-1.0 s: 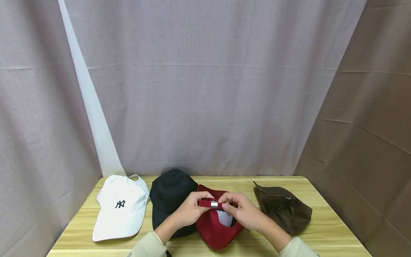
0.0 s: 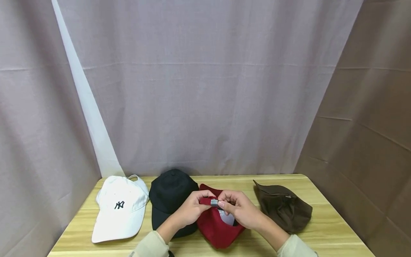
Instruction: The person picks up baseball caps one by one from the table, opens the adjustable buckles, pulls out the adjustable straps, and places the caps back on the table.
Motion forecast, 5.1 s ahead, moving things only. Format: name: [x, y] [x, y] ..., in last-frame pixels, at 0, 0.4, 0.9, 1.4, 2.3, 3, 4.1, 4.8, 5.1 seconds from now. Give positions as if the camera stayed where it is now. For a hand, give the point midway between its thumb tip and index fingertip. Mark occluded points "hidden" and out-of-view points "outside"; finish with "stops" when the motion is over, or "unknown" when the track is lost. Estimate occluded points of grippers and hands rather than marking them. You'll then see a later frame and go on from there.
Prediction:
left hand: [222, 203] [222, 204] [221, 203] [222, 203] [222, 203] [223, 204] [220, 204] [205, 205] [204, 203]
right hand: [225, 205] [225, 205] [226, 206] [224, 205] [225, 206] [225, 207] [229, 202] [238, 198] [240, 198]

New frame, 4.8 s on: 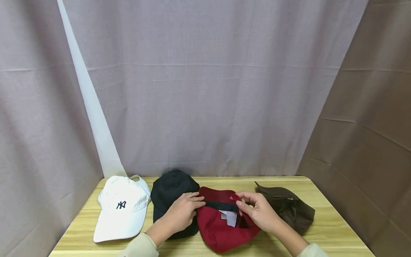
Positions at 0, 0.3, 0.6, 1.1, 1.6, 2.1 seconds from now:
red Colorado baseball cap: [225, 221] [225, 221] [227, 221] [232, 218] [228, 204] [227, 203]
left hand: [207, 206] [205, 204] [206, 205] [208, 205] [217, 199] [217, 196]
right hand: [240, 200] [242, 199] [245, 198] [259, 194] [276, 182] [272, 188]

